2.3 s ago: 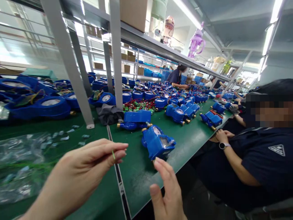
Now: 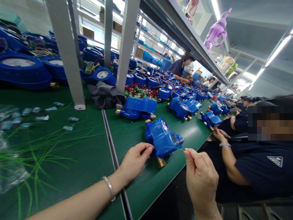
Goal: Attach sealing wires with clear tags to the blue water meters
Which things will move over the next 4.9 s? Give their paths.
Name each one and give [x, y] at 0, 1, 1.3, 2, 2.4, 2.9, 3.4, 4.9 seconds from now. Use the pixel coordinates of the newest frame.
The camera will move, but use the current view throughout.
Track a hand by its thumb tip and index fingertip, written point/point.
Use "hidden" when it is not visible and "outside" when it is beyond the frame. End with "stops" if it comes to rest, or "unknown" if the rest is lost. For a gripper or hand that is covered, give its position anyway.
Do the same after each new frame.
thin green sealing wire: [168, 150] [161, 155] [170, 159] [169, 171] [170, 157] [169, 158] [165, 162] [167, 159]
small clear bluish seal tag: hidden hidden [181, 171] [176, 168] [178, 167] [177, 166] hidden [174, 167]
left hand: [154, 148]/[156, 150] [152, 159]/[146, 166] [156, 189]/[149, 191] [170, 182]/[174, 171] [169, 174]/[175, 167] [169, 166]/[173, 169] [163, 174]/[162, 173] [166, 166]/[163, 175]
right hand: [187, 155]/[187, 151] [174, 158]/[172, 150] [176, 171]/[175, 164] [185, 169]/[178, 164] [187, 167]/[179, 161] [185, 165]/[178, 161] [169, 178]/[163, 172] [179, 170]/[175, 162]

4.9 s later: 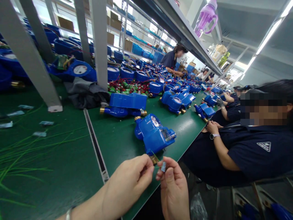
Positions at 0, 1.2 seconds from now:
small clear bluish seal tag: [163, 167] [156, 170]
left hand: [154, 167]/[151, 177] [154, 176]/[160, 171]
right hand: [169, 169]/[165, 161] [154, 183]/[167, 164]

